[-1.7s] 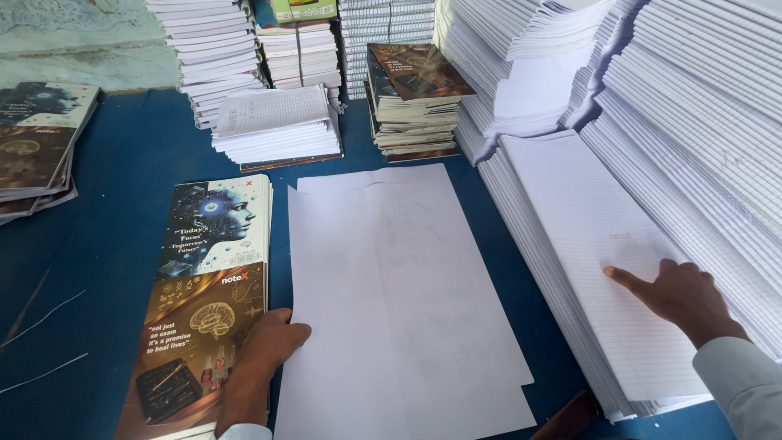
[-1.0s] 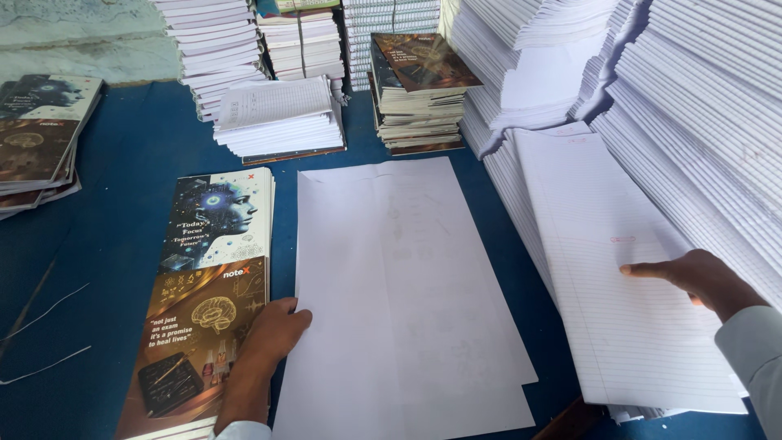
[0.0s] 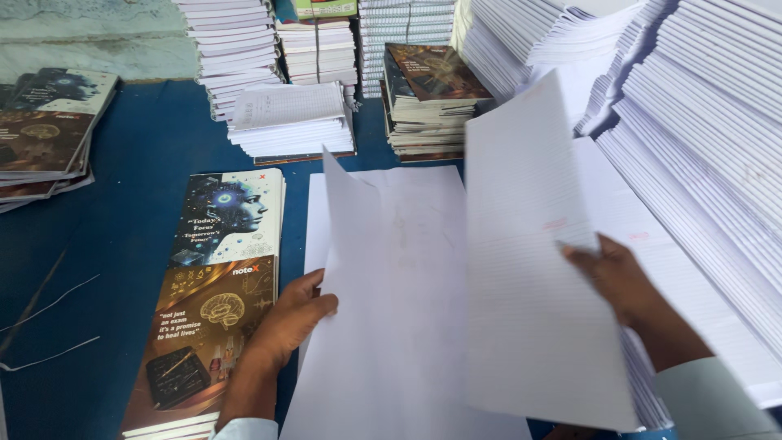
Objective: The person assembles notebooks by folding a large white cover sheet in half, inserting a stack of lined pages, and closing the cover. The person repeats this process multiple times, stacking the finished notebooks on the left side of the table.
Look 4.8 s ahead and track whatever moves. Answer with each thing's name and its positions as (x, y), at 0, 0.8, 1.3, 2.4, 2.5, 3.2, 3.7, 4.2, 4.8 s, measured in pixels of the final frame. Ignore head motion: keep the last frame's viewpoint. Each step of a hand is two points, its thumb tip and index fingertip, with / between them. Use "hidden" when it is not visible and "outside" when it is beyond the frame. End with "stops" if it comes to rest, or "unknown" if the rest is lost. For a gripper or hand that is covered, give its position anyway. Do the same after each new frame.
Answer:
stack of lined pages: (538, 257) (451, 292) (461, 261) hidden hidden hidden hidden hidden hidden
large white sheet with index tables: (391, 299) (392, 288) (424, 291) (420, 268) (421, 266) (416, 262) stops
left hand: (336, 303)/(345, 279) (411, 325)/(416, 290) (359, 311)/(357, 302) (366, 284)/(381, 289) (366, 282)/(381, 287) (358, 276)/(375, 280) (355, 274)/(374, 278) (353, 273)/(373, 277) (364, 275)/(374, 273)
right hand: (566, 248)/(565, 242) (464, 298)/(465, 293) (457, 310)/(452, 310) (467, 299)/(456, 293) (468, 299)/(456, 292) (469, 297)/(456, 294) (469, 298)/(460, 292) (472, 301)/(461, 294) (467, 294)/(459, 284)

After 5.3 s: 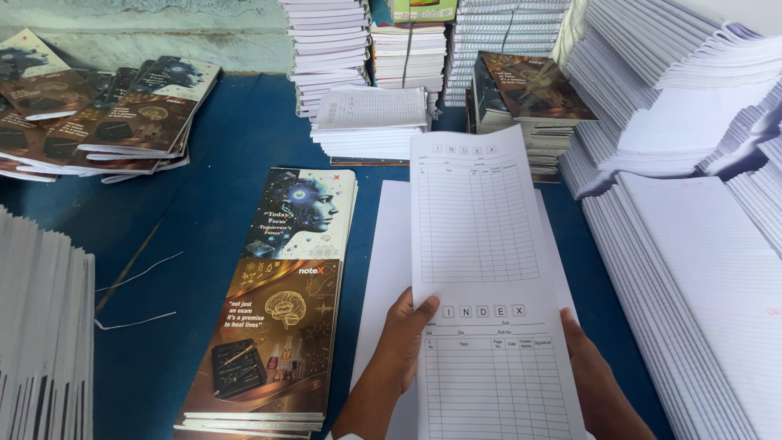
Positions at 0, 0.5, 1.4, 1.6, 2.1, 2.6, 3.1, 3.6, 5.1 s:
large white sheet with index tables: (484, 291) (463, 320) (474, 303) (486, 294) (482, 329) (487, 335) (477, 331) (491, 328) (505, 322)
left hand: (436, 298)/(444, 291) (423, 320)/(423, 315) (431, 303)/(432, 296) (442, 295)/(445, 291) (441, 327)/(443, 319) (436, 336)/(439, 336) (434, 338)/(433, 334) (451, 356)/(449, 352) (401, 318)/(386, 326)
right hand: (563, 313)/(536, 338) (508, 344)/(506, 346) (531, 315)/(519, 327) (577, 309)/(535, 327) (516, 333)/(518, 335) (518, 336)/(527, 331) (505, 344)/(515, 348) (512, 345)/(526, 344) (534, 338)/(538, 334)

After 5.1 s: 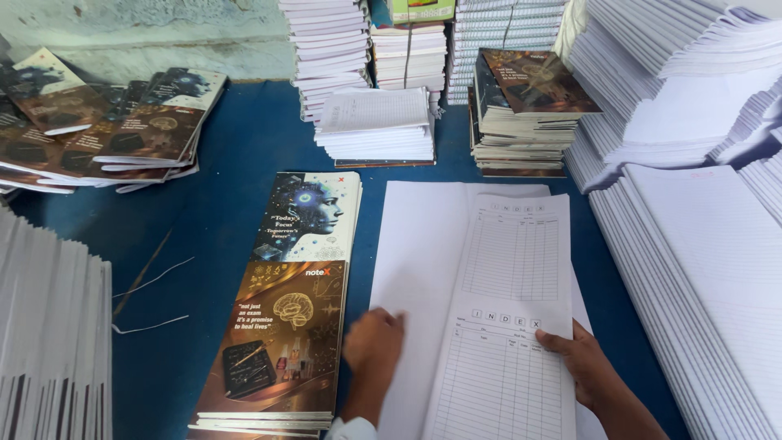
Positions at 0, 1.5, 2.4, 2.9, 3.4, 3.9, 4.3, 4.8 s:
large white sheet with index tables: (510, 318) (545, 306) (579, 290) (585, 263) hidden hidden hidden hidden
printed noteX notebook cover: (291, 280) (441, 277) (503, 312) (504, 287) (509, 275) (511, 275) stops
left hand: (405, 315)/(390, 324) (448, 326)/(441, 330) (450, 306)/(425, 291) (429, 288)/(438, 285) (428, 283)/(443, 283) (430, 283)/(448, 284) (432, 283)/(446, 283) (442, 288)/(456, 285)
right hand: (539, 333)/(543, 328) (578, 324)/(578, 314) (555, 329)/(552, 316) (554, 321)/(547, 300) (558, 329)/(551, 295) (559, 327)/(550, 296) (558, 324)/(550, 297) (561, 322)/(550, 309)

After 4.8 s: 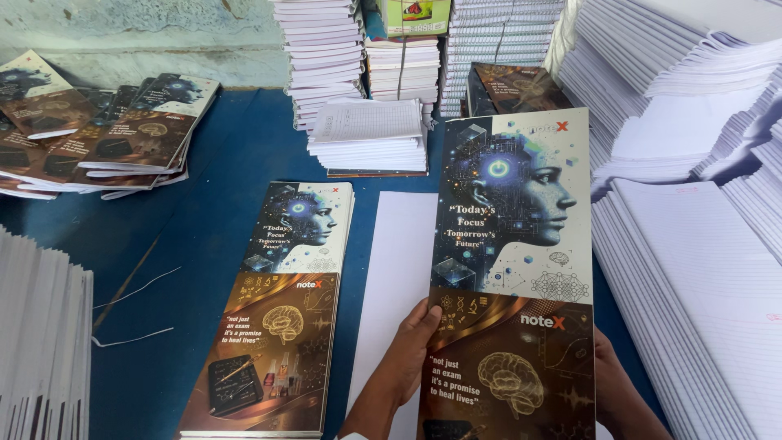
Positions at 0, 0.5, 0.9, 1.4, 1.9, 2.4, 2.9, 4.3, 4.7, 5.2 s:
printed noteX notebook cover: (511, 293) (509, 295) (491, 322) (487, 332) (484, 337) (495, 321) (496, 296) outside outside outside
left hand: (438, 305)/(451, 301) (450, 312)/(455, 302) (440, 328)/(445, 320) (436, 337)/(442, 336) (436, 339)/(439, 333) (455, 355)/(449, 338) (443, 381)/(434, 328) unknown
right hand: (556, 339)/(545, 326) (569, 325)/(550, 331) (534, 352)/(522, 348) (540, 333)/(527, 347) (526, 348)/(515, 357) (540, 334)/(532, 327) (551, 321)/(542, 306) outside outside outside

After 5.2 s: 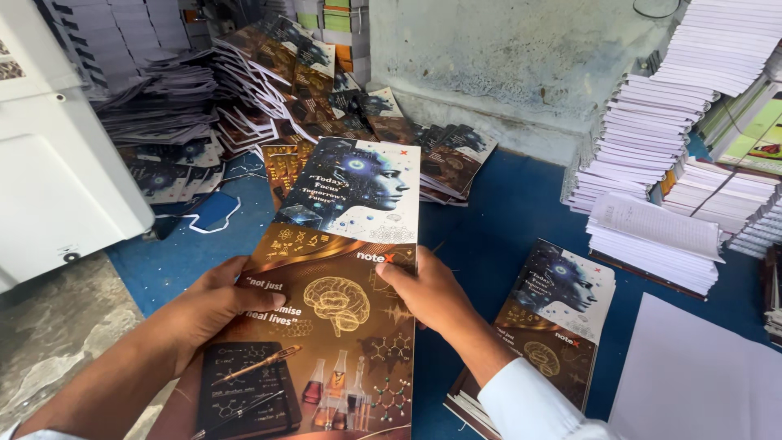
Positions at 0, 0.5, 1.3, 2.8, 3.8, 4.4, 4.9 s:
printed noteX notebook cover: (328, 279) (317, 288) (320, 293) hidden (489, 282) hidden hidden
left hand: (286, 295)/(283, 272) (270, 320)/(234, 293) (272, 320)/(257, 267) unknown
right hand: (379, 264)/(390, 256) (375, 278)/(398, 269) (378, 280)/(405, 266) outside outside outside outside

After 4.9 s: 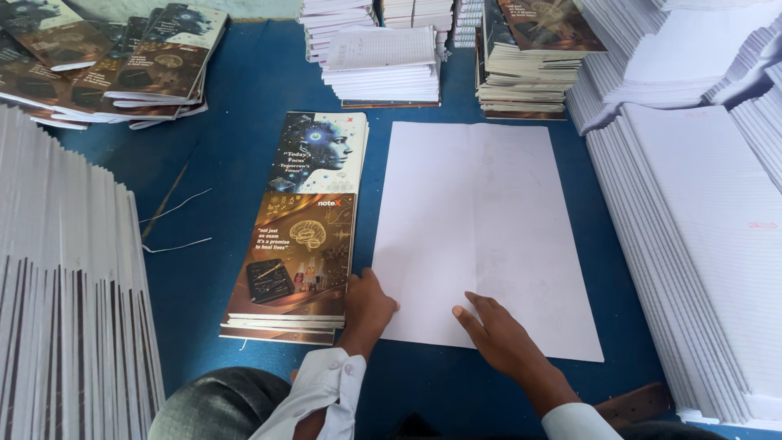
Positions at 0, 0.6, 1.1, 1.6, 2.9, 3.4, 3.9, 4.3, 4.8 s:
left hand: (397, 304)/(370, 279) (404, 277)/(389, 273) (435, 278)/(430, 281) (424, 275)/(421, 278) (420, 264)/(413, 270) (419, 264)/(414, 270) (383, 248)/(361, 255) (390, 231)/(387, 245) (394, 268)/(389, 260)
right hand: (456, 308)/(473, 297) (451, 328)/(470, 306) (457, 310)/(458, 313) (460, 300)/(458, 307) (447, 309)/(449, 303) (444, 312)/(441, 311) (461, 296)/(458, 303) (452, 308)/(453, 316) (436, 334)/(436, 334)

